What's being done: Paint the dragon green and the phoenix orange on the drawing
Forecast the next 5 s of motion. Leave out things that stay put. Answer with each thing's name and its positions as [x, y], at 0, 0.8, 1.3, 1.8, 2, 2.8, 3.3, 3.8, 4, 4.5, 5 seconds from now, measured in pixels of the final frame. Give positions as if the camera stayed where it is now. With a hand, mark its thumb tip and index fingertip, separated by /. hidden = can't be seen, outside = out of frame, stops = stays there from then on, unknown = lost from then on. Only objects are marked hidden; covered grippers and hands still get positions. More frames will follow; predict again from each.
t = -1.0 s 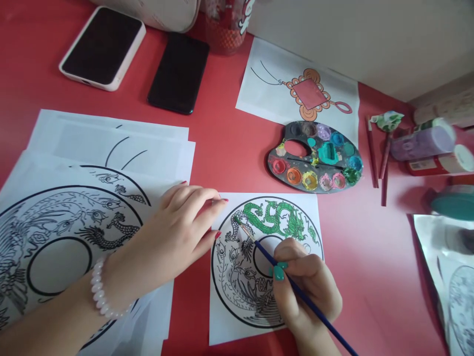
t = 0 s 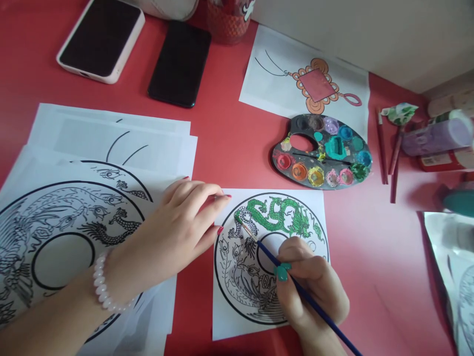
long blue paintbrush: [304, 293] [299, 289] [302, 288] [296, 289] [301, 287] [303, 292] [316, 318] [335, 321] [333, 321] [342, 330] [334, 324]
right hand: [279, 267]/[293, 286] [279, 265]/[291, 281] [280, 264]/[291, 279] [275, 264]/[284, 278] [280, 261]/[291, 278] [279, 260]/[290, 278] [279, 271]/[294, 294] [283, 265]/[300, 282] [280, 265]/[294, 282] [285, 270]/[297, 287] [281, 271]/[292, 285]

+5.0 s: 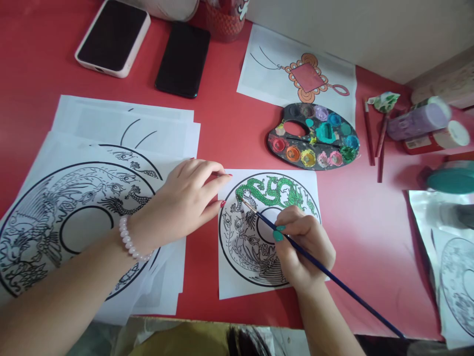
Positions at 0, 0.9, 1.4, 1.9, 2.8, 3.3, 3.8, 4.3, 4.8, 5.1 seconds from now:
long blue paintbrush: [321, 267] [323, 271] [313, 265] [315, 267] [320, 272] [322, 275] [322, 275] [322, 278] [321, 276] [315, 273]
right hand: [278, 234]/[287, 241] [278, 236]/[287, 244] [273, 232]/[281, 236] [271, 234]/[281, 240] [274, 237]/[283, 243] [276, 241]/[286, 248] [281, 246]/[291, 251] [280, 248]/[286, 255] [282, 249]/[289, 257] [279, 247]/[285, 253]

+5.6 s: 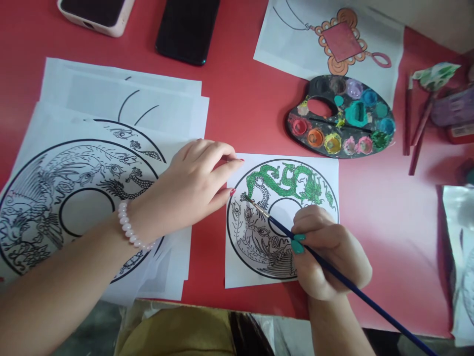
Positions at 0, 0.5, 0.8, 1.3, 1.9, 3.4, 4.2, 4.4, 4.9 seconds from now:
long blue paintbrush: [340, 276] [337, 276] [337, 275] [338, 276] [340, 277] [340, 277] [349, 278] [349, 277] [342, 268]
right hand: [294, 241]/[305, 253] [292, 242]/[301, 254] [292, 243]/[301, 255] [296, 244]/[304, 253] [296, 244]/[306, 252] [299, 243]/[308, 257] [307, 246]/[316, 258] [306, 244]/[317, 255] [298, 233]/[310, 240]

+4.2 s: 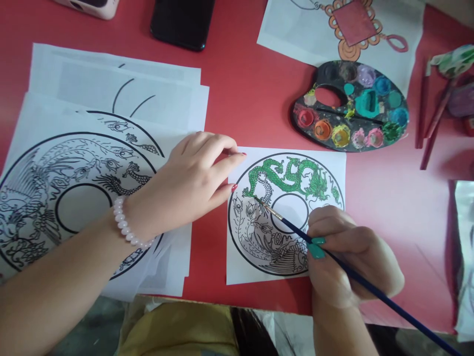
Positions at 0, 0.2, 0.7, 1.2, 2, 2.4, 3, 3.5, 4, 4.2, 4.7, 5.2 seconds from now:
long blue paintbrush: [358, 278] [358, 277] [350, 267] [355, 273] [381, 270] outside outside [399, 264] [383, 261] [387, 266] [381, 265] [407, 282]
dragon and phoenix drawing, partly green: [289, 214] [289, 214] [289, 214] [289, 214] [289, 214] [283, 223] stops
left hand: [231, 179]/[241, 161] [231, 179]/[244, 163] [229, 179]/[241, 161] [230, 180]/[241, 161] [231, 180]/[245, 160] [230, 173]/[255, 149] [232, 181]/[250, 160] [225, 177]/[251, 161] [224, 176]/[247, 158] stops
right hand: [312, 243]/[323, 256] [311, 242]/[324, 254] [303, 230]/[316, 238] [305, 234]/[316, 245] [328, 230]/[346, 244] [445, 164]/[467, 177] [449, 149]/[462, 159] [324, 224]/[348, 235] [312, 224]/[331, 234] [313, 224]/[333, 234] [309, 225]/[329, 235] [314, 230]/[334, 240]

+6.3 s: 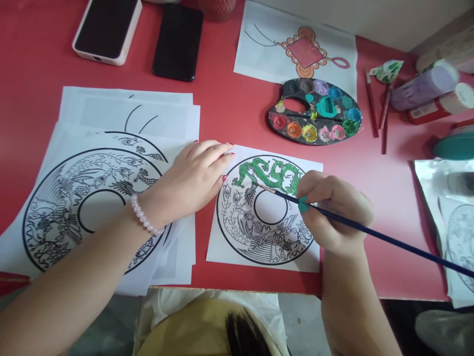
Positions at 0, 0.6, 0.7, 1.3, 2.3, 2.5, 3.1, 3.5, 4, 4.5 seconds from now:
long blue paintbrush: [363, 228] [360, 232] [358, 235] [355, 232] [347, 236] [347, 234] stops
right hand: [301, 209]/[314, 215] [298, 215]/[312, 223] [298, 218]/[310, 227] [300, 217]/[311, 225] [301, 224]/[314, 233] [301, 224]/[313, 230] stops

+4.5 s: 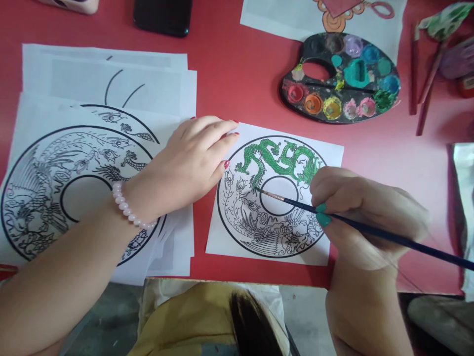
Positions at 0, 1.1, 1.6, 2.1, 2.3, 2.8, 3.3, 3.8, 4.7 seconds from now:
long blue paintbrush: [378, 232] [382, 227] [386, 223] [385, 217] [386, 220] [390, 222] [406, 231] [408, 231] [411, 235]
right hand: [317, 217]/[336, 225] [321, 208]/[335, 215] [323, 205]/[340, 213] [324, 200]/[341, 205] [325, 204]/[343, 211] [326, 204]/[341, 210] [319, 200]/[337, 210] [318, 198]/[335, 208] [325, 207]/[341, 218]

